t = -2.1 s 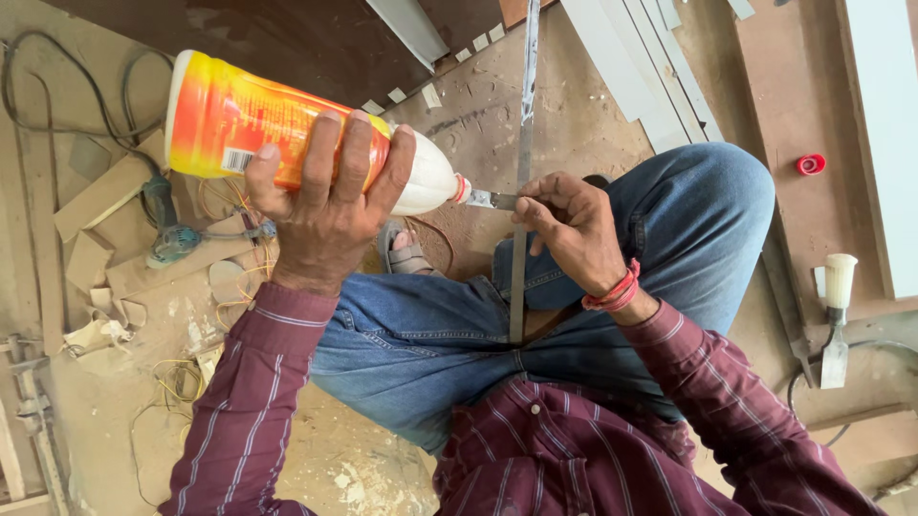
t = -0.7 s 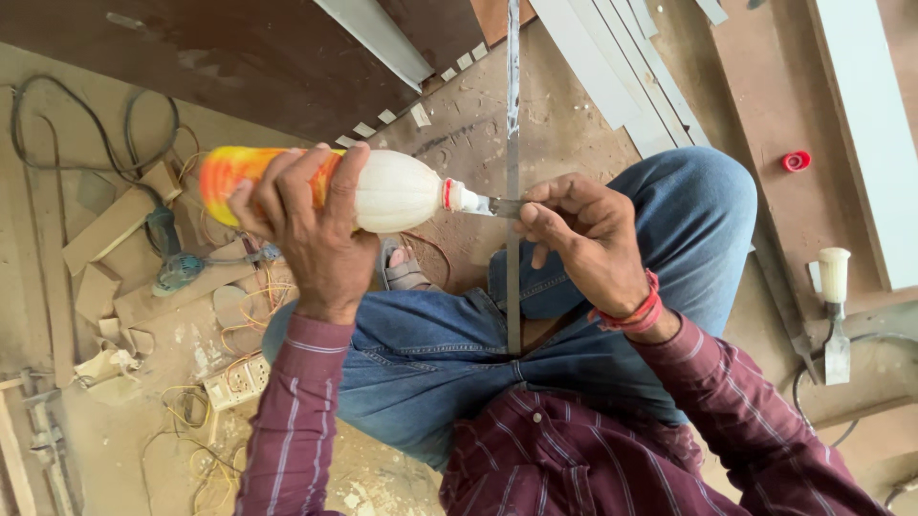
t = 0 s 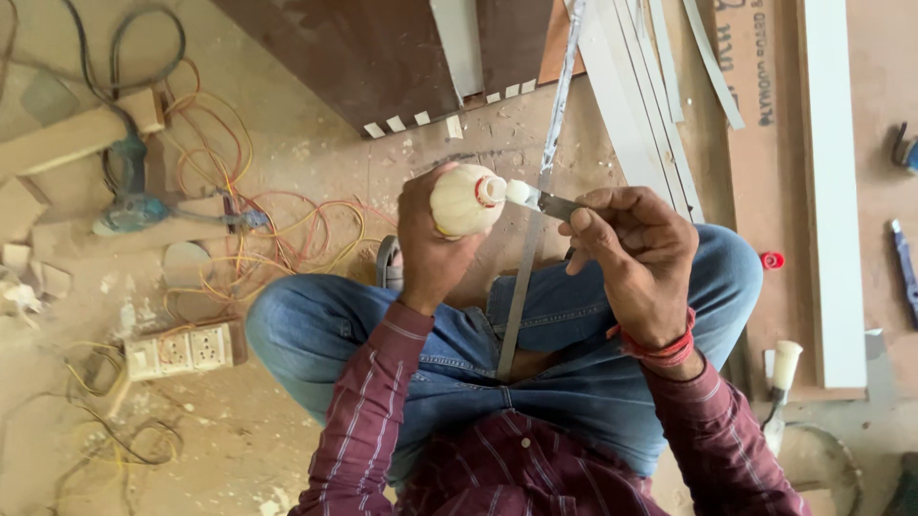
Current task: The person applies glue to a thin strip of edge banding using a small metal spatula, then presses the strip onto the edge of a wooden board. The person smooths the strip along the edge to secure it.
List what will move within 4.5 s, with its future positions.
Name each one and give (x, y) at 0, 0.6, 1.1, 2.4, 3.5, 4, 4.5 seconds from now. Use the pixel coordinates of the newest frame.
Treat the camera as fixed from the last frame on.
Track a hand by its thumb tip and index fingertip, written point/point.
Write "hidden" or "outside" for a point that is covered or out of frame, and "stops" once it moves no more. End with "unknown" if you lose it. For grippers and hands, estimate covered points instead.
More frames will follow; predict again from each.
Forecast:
plastic glue bottle with orange label: (463, 201) (510, 215) (505, 229) (465, 249) stops
small flat glue spatula: (549, 204) (553, 191) (550, 232) (599, 217) (568, 217) (556, 246) (545, 287)
long thin edge banding strip: (545, 175) (545, 175) (545, 175) (548, 234) (512, 271) (504, 271) (498, 276)
left hand: (490, 220)/(453, 169) (544, 240)/(511, 187) (539, 249)/(503, 203) (542, 314)/(545, 309) (514, 322)/(533, 301) (510, 318)/(531, 298) (505, 317)/(528, 298)
right hand: (581, 216)/(583, 204) (587, 190)/(585, 182) (575, 233)/(571, 226) (624, 231)/(623, 228) (581, 239)/(584, 235) (569, 272)/(568, 262) (554, 313)/(555, 296)

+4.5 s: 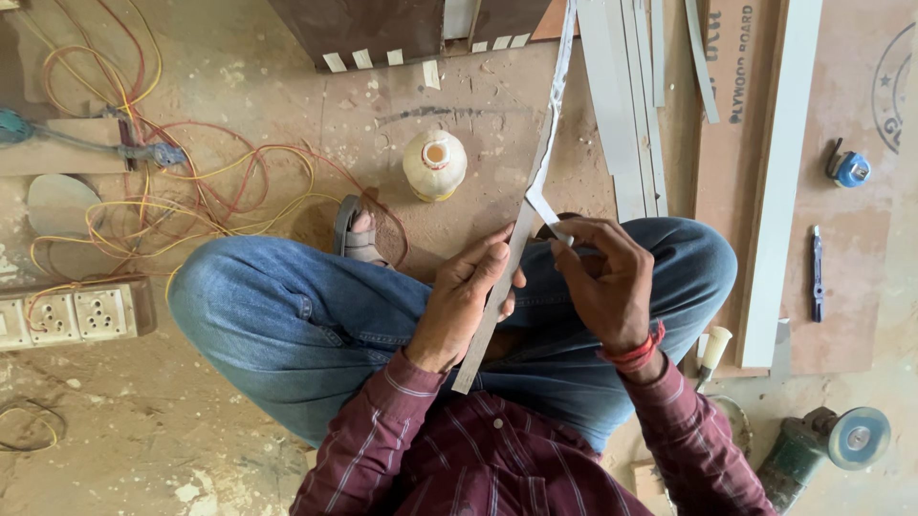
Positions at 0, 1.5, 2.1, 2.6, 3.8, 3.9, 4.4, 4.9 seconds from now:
small flat glue spatula: (548, 215) (561, 139) (551, 221) (534, 232) (537, 252) (537, 249) (561, 248) (549, 242)
long thin edge banding strip: (536, 179) (536, 177) (533, 181) (546, 177) (559, 164) (559, 164) (563, 164) (569, 162)
left hand: (500, 249)/(521, 228) (489, 251)/(515, 230) (492, 243)/(521, 238) (503, 304)/(511, 243) (512, 303)/(517, 258) (511, 308)/(517, 267) (501, 313)/(503, 282) (509, 312)/(508, 273)
right hand: (557, 246)/(561, 227) (587, 156)/(581, 148) (575, 238)/(570, 228) (557, 253)/(555, 242) (556, 271)/(560, 263) (558, 269)/(562, 261) (588, 262)/(592, 265) (577, 263)/(578, 260)

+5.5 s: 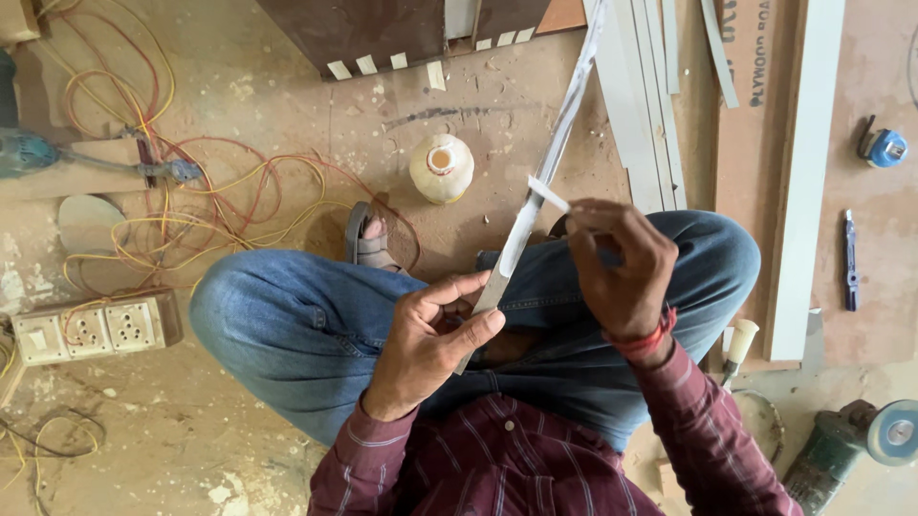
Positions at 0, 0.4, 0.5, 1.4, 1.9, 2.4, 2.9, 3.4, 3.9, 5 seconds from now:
small flat glue spatula: (551, 196) (546, 235) (556, 198) (576, 157) (575, 162) (597, 85) (567, 168) (608, 87) (599, 108) (632, 75)
left hand: (499, 318)/(497, 278) (499, 326)/(497, 285) (496, 334)/(496, 293) (487, 340)/(486, 302) (481, 346)/(483, 307) (473, 345)/(477, 308) (473, 342)/(477, 303) (475, 342)/(479, 303) (473, 341)/(479, 300) (466, 342)/(470, 302)
right hand: (580, 222)/(579, 214) (565, 252)/(571, 250) (574, 217)/(579, 217) (596, 182)/(596, 176) (605, 186)/(599, 181) (613, 105)/(613, 100) (597, 195)/(593, 183) (625, 110)/(622, 100) (619, 132)/(616, 123) (651, 106)/(652, 85)

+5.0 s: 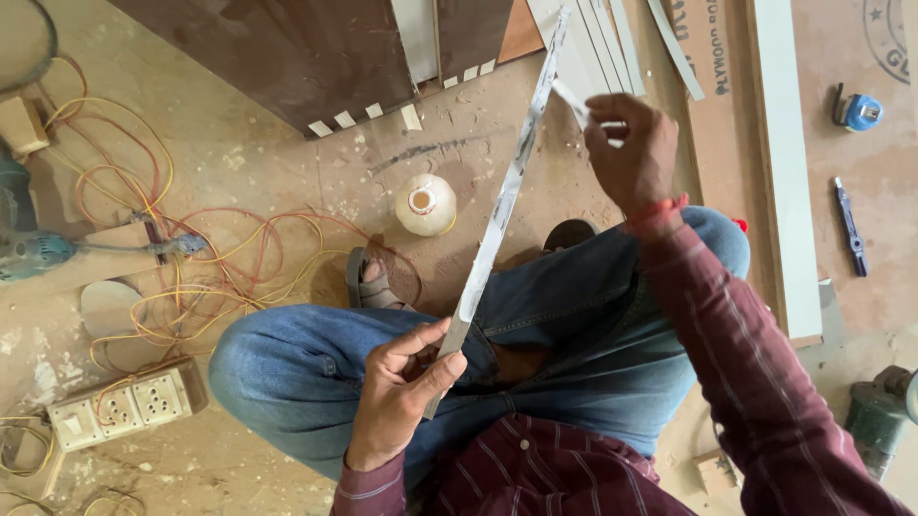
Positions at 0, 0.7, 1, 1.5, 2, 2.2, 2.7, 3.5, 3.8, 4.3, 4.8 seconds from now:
small flat glue spatula: (571, 100) (533, 158) (555, 118) (538, 140) (493, 262) (509, 210) (488, 274) (517, 205) (510, 239) (540, 231) (548, 249)
long thin edge banding strip: (508, 201) (500, 200) (501, 202) (502, 200) (500, 196) (494, 192) (494, 192) (488, 190) (489, 193) (512, 189) (519, 195)
left hand: (460, 361)/(460, 324) (455, 357)/(457, 321) (453, 361)/(454, 324) (458, 360)/(460, 323) (459, 353)/(461, 315) (460, 346)/(461, 308) (466, 359)/(469, 301) (459, 347)/(458, 301) (459, 349)/(456, 304) (476, 344)/(472, 313) (483, 344)/(477, 320)
right hand: (593, 124)/(590, 106) (560, 170)/(551, 165) (579, 123)/(567, 117) (552, 143)/(543, 138) (526, 263)/(519, 261) (541, 228)/(531, 214) (521, 291)/(512, 274) (541, 229)/(536, 217) (532, 266)/(526, 252) (567, 249)/(564, 232) (578, 260)/(570, 253)

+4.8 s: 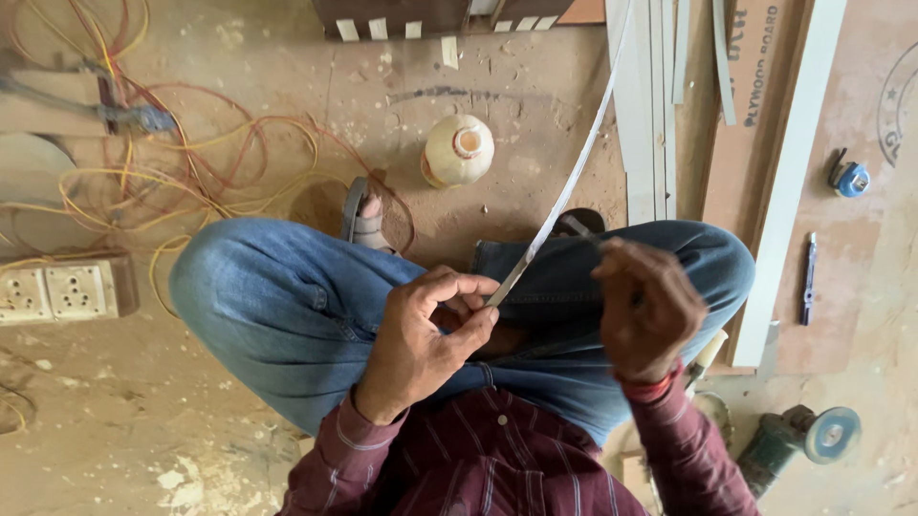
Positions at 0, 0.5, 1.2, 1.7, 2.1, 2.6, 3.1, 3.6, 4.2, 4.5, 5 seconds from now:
small flat glue spatula: (585, 234) (545, 209) (576, 180) (520, 261) (531, 254) (517, 300) (507, 282) (568, 263) (510, 292) (549, 227) (528, 227)
long thin edge banding strip: (578, 169) (572, 163) (558, 166) stops
left hand: (495, 315)/(495, 289) (488, 310)/(490, 286) (485, 316)/(480, 303) (482, 312)/(479, 298) (478, 331)/(489, 285) (489, 326)/(485, 273) (484, 323)/(477, 269) (478, 316)/(469, 266) (480, 320)/(473, 266) stops
right hand: (613, 252)/(610, 244) (579, 209)/(569, 214) (590, 201)/(594, 191) (545, 281)/(546, 275) (553, 276)/(557, 266) (543, 323)/(538, 313) (536, 301)/(528, 299) (593, 288)/(593, 276) (533, 310)/(537, 302) (563, 253)/(568, 247) (548, 250)/(552, 247)

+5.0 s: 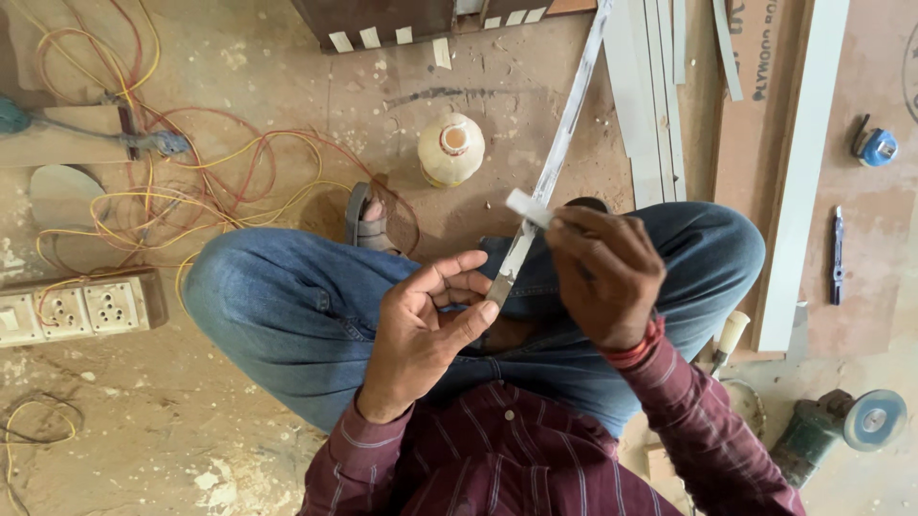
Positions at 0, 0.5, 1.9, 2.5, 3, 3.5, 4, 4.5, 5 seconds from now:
small flat glue spatula: (532, 211) (537, 231) (553, 211) (538, 238) (571, 163) (550, 186) (521, 271) (510, 278) (537, 250)
right hand: (554, 232)/(557, 228) (554, 254)/(558, 251) (569, 237)/(573, 233) (553, 262)/(557, 258) (587, 186)/(589, 183) (568, 205)/(568, 205) (549, 288)/(549, 288) (528, 298)/(533, 293) (558, 270)/(563, 265)

